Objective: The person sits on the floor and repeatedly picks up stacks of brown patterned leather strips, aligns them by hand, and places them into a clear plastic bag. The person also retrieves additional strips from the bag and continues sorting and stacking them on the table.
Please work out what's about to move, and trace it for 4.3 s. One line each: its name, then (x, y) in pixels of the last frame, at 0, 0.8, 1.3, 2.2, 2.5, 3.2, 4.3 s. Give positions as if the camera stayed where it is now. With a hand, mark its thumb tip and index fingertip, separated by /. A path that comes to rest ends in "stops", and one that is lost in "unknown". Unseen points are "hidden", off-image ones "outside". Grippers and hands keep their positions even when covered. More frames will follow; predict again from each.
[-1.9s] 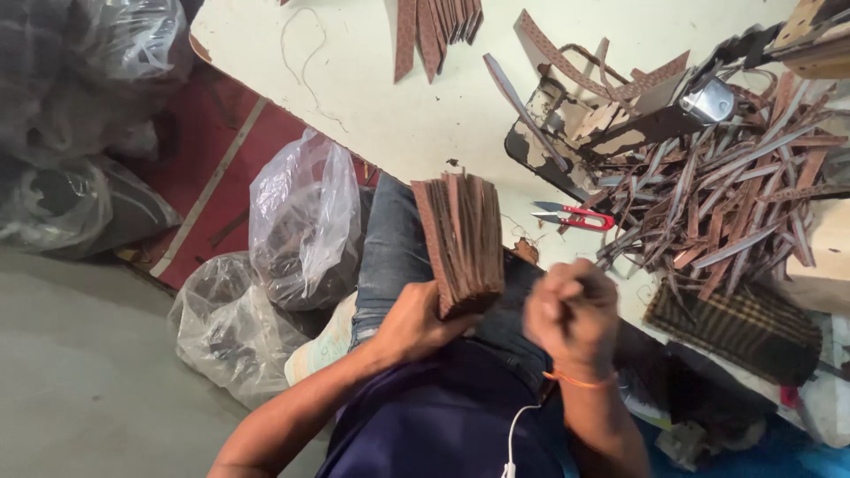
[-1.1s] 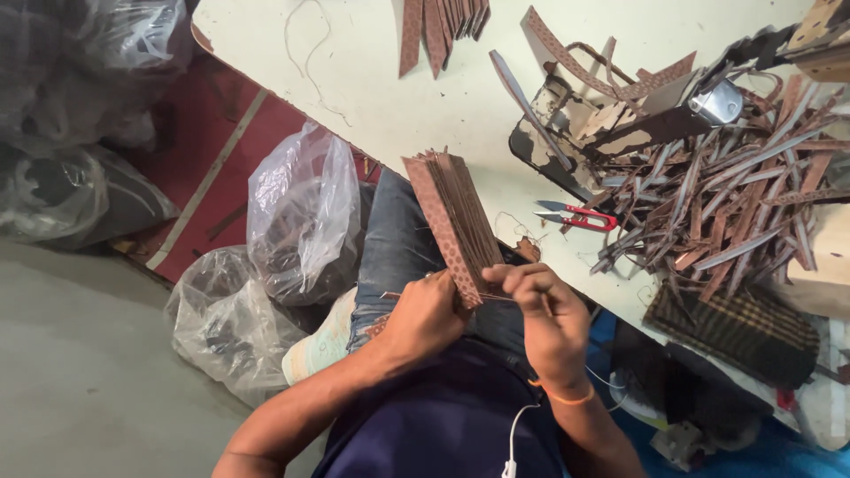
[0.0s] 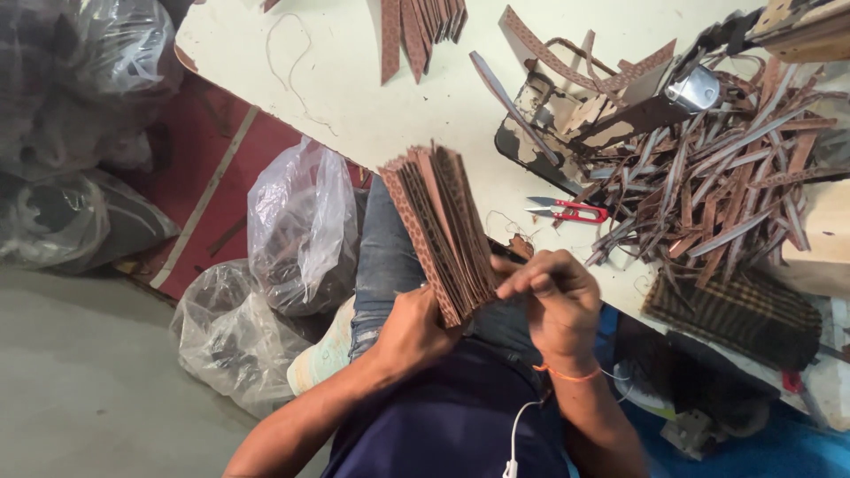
thick stack of brown V-shaped leather strips: (441, 246) (403, 227) (449, 259) (443, 246) (385, 225) (439, 248) (417, 235)
left hand: (466, 318)/(464, 294) (427, 298)/(424, 276) (466, 330)/(458, 297) (452, 321)/(452, 297) (418, 286)/(415, 266) (460, 319)/(453, 287) (453, 295)/(442, 278)
right hand: (539, 274)/(529, 278) (558, 295)/(563, 272) (577, 237)/(562, 245) (516, 300)/(524, 317) (575, 323)/(570, 319) (558, 267)/(559, 260) (503, 288)/(513, 243)

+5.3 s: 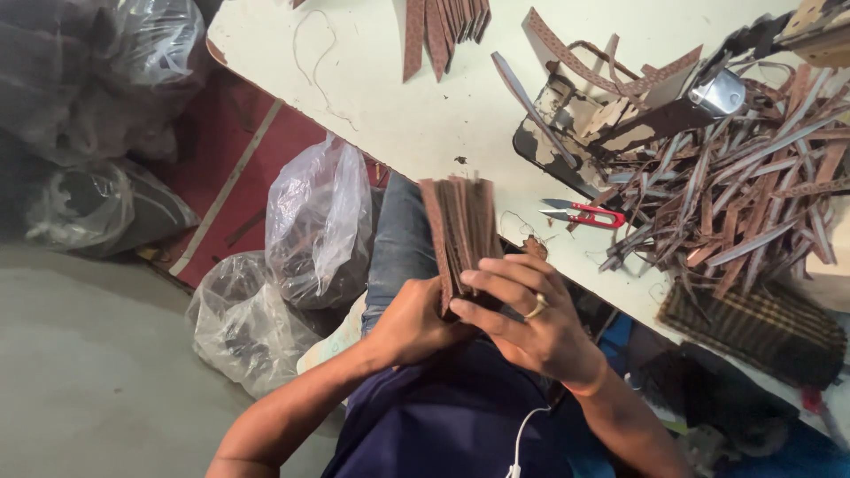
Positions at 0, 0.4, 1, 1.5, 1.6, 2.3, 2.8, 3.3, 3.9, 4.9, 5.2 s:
thick stack of brown V-shaped leather strips: (462, 248) (469, 255) (474, 330) (490, 241) (491, 237) (463, 184) (465, 188) (450, 188) (453, 189) (421, 168) (437, 188)
left hand: (474, 326)/(467, 291) (479, 329)/(474, 298) (451, 389)/(474, 353) (476, 288)/(454, 209) (474, 286)/(456, 210) (450, 252)/(434, 186) (448, 253)/(429, 157) (453, 250)/(439, 186) (457, 276)/(439, 169) (426, 246)/(414, 181) (443, 263)/(429, 167)
right hand: (475, 314)/(462, 302) (566, 279)/(563, 279) (498, 310)/(461, 258) (510, 287)/(502, 219) (509, 285)/(501, 222) (505, 291)/(514, 248) (475, 227)/(463, 218) (531, 239)/(518, 254) (449, 241)/(447, 210) (484, 256)/(497, 217) (467, 225)/(461, 202)

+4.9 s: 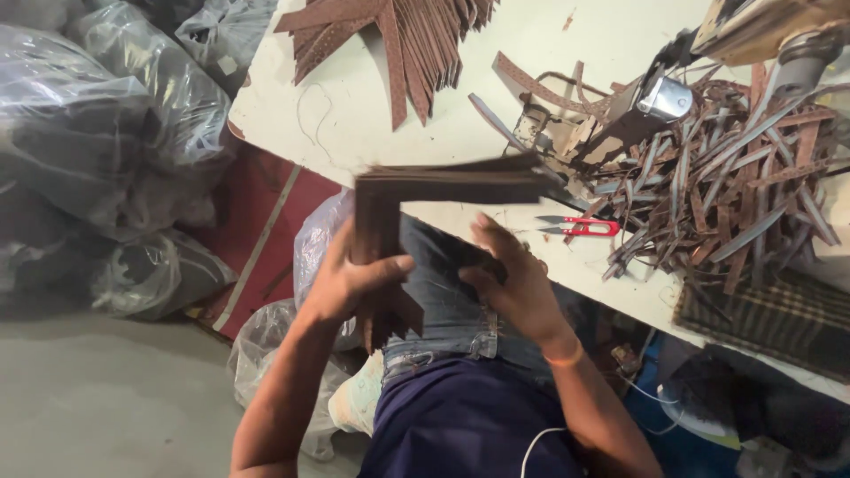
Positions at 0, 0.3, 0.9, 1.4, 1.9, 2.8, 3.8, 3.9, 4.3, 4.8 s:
thick stack of brown V-shaped leather strips: (394, 197) (408, 212) (422, 221) (440, 231) (396, 209) (427, 225) (450, 262) (455, 262) (415, 245) (437, 251)
left hand: (404, 265)/(392, 209) (421, 278)/(401, 195) (437, 280)/(431, 228) (446, 285)/(432, 218) (414, 290)/(390, 186) (438, 291)/(419, 209) (424, 303)/(425, 222) (424, 305)/(425, 222) (404, 275)/(378, 207) (409, 292)/(402, 215)
right hand: (468, 272)/(476, 235) (448, 244)/(440, 224) (477, 244)/(467, 254) (469, 256)/(463, 271) (478, 276)/(469, 248) (497, 270)/(489, 273) (474, 234)/(481, 227) (498, 224)/(500, 226) (697, 280)/(704, 282) (463, 232)/(463, 230)

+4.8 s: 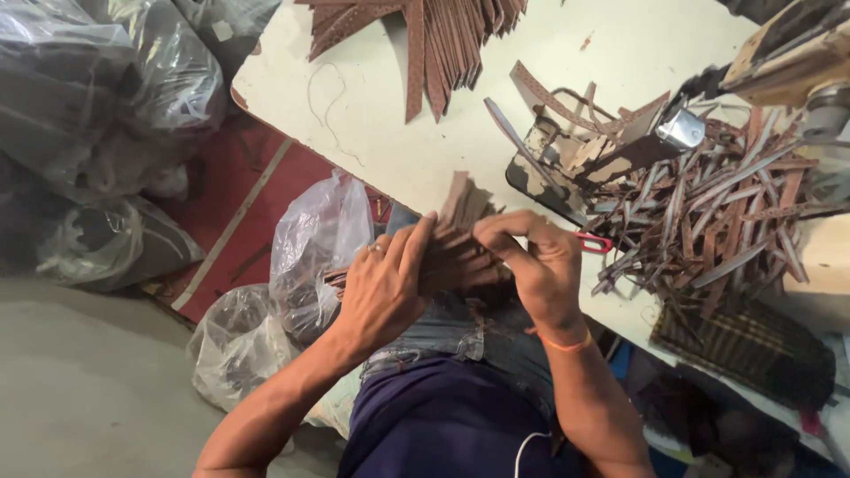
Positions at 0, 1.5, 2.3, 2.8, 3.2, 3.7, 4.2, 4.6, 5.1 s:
thick stack of brown V-shaped leather strips: (454, 252) (481, 197) (475, 209) (474, 209) (464, 150) (472, 3) (388, 40) hidden hidden
clear whitish plastic bag: (319, 250) (319, 250) (319, 250) (319, 250) (319, 250) (319, 250) (342, 280) (345, 281) (360, 299)
left hand: (418, 289)/(427, 211) (504, 280)/(478, 206) (475, 251)/(470, 224) (477, 248)/(476, 223) (497, 264)/(462, 198) (389, 251)/(365, 224) (371, 306)/(367, 299) (404, 295)/(400, 286) (391, 329)/(401, 328)
right hand: (490, 238)/(487, 236) (506, 202)/(512, 172) (515, 202)/(507, 179) (524, 200)/(505, 186) (472, 182)/(501, 121) (480, 34)/outside (365, 291)/(355, 258) (397, 278)/(419, 254) (400, 288)/(423, 269)

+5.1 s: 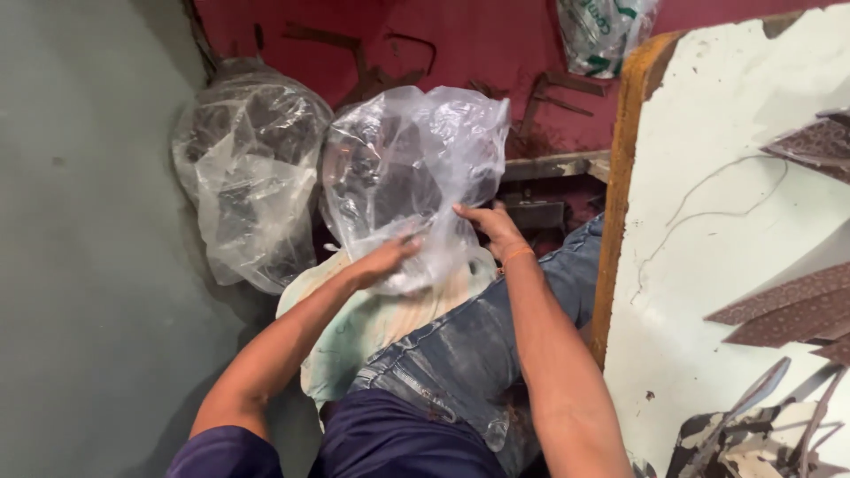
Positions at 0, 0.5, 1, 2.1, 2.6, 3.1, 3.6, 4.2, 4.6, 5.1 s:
clear whitish plastic bag: (414, 183) (400, 188) (429, 174) (437, 140) (441, 121) (444, 128) (450, 139) (455, 159) outside outside
loose bunch of brown leather strips: hidden hidden hidden (412, 164) (390, 169) (390, 176) (390, 185) (385, 195) (476, 309) (836, 439)
left hand: (417, 240)/(417, 232) (349, 193)/(341, 178) (387, 197)/(380, 190) (394, 156)/(366, 131) (400, 162)/(375, 140) (369, 204)/(350, 185) (352, 215)/(340, 203) (382, 206)/(374, 198) (480, 383)/(473, 326) outside
right hand: (458, 208)/(490, 202) (538, 226)/(517, 217) (562, 220)/(532, 220) (581, 168)/(549, 164) (577, 164)/(541, 152) (577, 165)/(538, 150) (581, 167)/(539, 156) (569, 189)/(561, 173) (538, 460)/(593, 392) outside

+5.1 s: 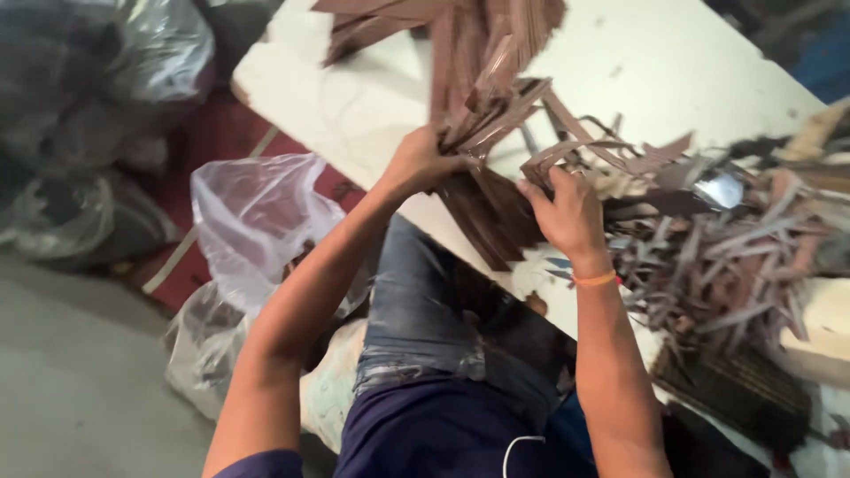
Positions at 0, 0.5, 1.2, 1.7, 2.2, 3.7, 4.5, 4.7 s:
loose bunch of brown leather strips: (481, 166) (492, 159) (496, 171) (361, 214) (424, 212) (328, 212) (358, 216) (402, 229)
left hand: (481, 168)/(462, 158) (453, 174)/(446, 148) (475, 224)/(483, 208) (384, 209)/(380, 200) (437, 224)/(441, 223) (373, 215)/(370, 200) (384, 227)/(388, 214) (438, 263)/(436, 246)
right hand: (519, 185)/(534, 182) (500, 182)/(520, 168) (486, 222)/(492, 206) (516, 175)/(522, 163) (469, 213)/(470, 208) (504, 204)/(512, 191) (428, 233)/(432, 221) (436, 291)/(437, 280)

